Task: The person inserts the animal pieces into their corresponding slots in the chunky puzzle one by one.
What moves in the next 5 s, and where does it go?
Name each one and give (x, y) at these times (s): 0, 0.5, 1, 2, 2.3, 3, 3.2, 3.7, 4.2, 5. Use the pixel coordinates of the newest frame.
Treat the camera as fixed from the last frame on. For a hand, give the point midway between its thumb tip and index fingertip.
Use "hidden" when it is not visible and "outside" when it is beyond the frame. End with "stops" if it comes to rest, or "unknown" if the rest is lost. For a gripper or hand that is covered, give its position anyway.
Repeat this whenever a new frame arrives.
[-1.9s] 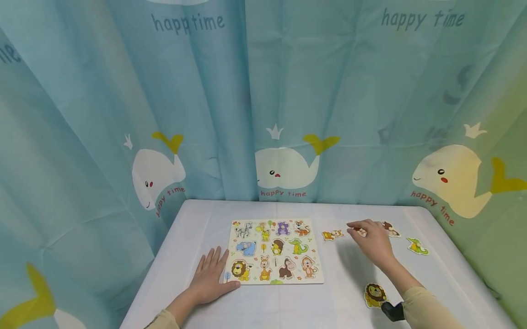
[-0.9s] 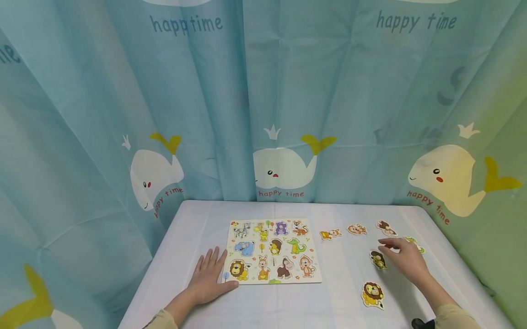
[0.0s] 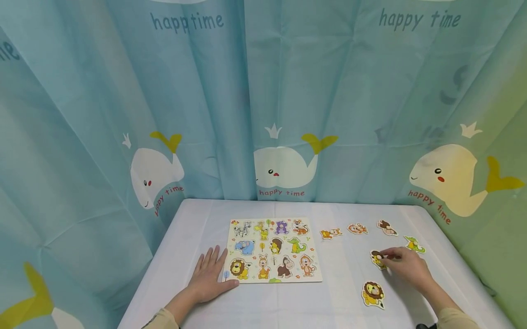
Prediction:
brown and yellow hedgehog puzzle piece: (378, 259) (378, 259) (377, 258) (377, 258) (377, 258) (363, 247) (357, 244) (338, 240) (319, 238) (295, 245)
right hand: (381, 259) (381, 259) (381, 259) (380, 259) (380, 259) (366, 248) (359, 245) (339, 240) (320, 238) (296, 245)

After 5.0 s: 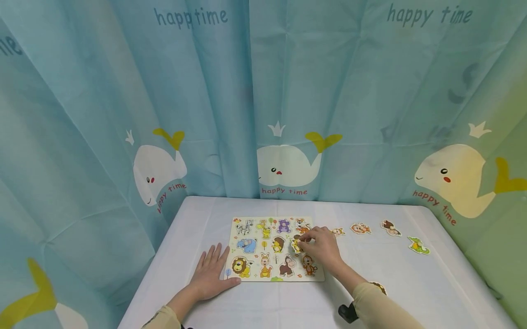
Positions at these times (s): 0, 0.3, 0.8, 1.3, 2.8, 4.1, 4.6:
brown and yellow hedgehog puzzle piece: (297, 244) (291, 245) (284, 245) (279, 245) stops
right hand: (299, 244) (293, 246) (286, 246) (282, 246) stops

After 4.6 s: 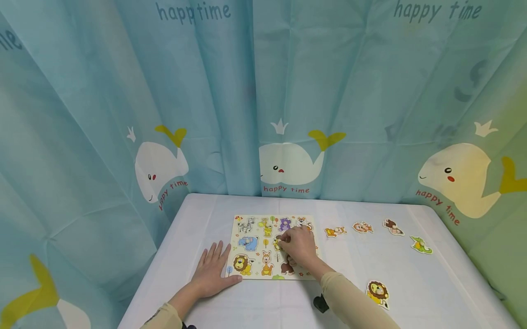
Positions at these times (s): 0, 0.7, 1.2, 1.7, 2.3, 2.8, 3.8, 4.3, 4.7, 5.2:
right hand: (279, 244) (290, 226) (310, 225) (353, 225) (409, 232) (429, 245) (428, 250) stops

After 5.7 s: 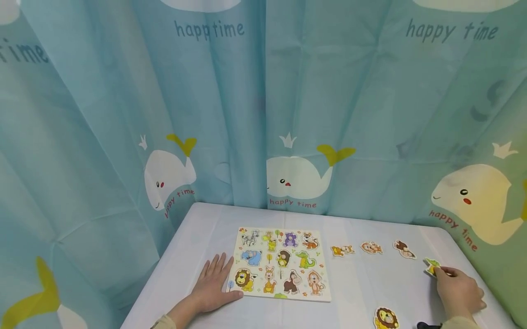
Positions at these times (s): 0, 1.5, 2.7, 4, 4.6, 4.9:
green crocodile puzzle piece: (433, 268) (358, 244) (315, 249) (305, 259) stops
right hand: (444, 274) (363, 245) (316, 250) (308, 260) stops

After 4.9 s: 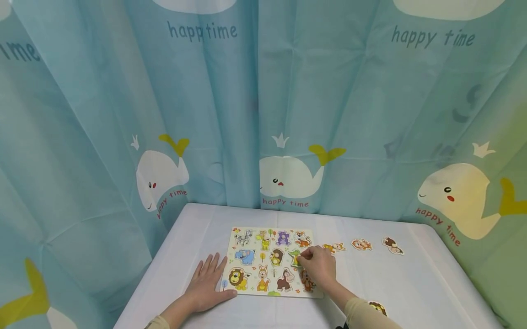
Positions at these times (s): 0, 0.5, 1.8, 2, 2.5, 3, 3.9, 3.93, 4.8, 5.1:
right hand: (300, 260) (299, 260) (298, 260) (298, 260) (299, 260) (299, 260) (342, 257) (343, 259) (372, 304) (376, 312)

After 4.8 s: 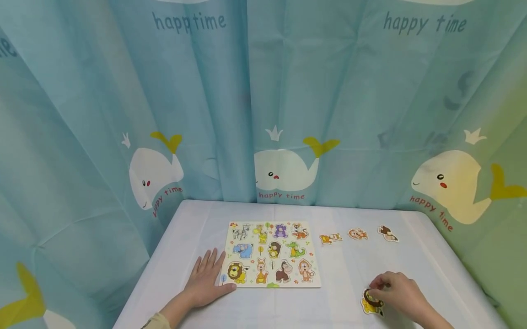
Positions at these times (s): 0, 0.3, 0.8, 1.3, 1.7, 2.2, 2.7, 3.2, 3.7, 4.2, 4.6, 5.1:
lion puzzle piece: (372, 302) (371, 301) (371, 301) (371, 300) (369, 295) (364, 292) (364, 291) (355, 283) (322, 269) (293, 263) (275, 265) (258, 268)
right hand: (368, 292) (372, 299) (372, 303) (373, 304) (370, 298) (366, 295) (366, 294) (358, 285) (323, 270) (295, 264) (276, 265) (260, 268)

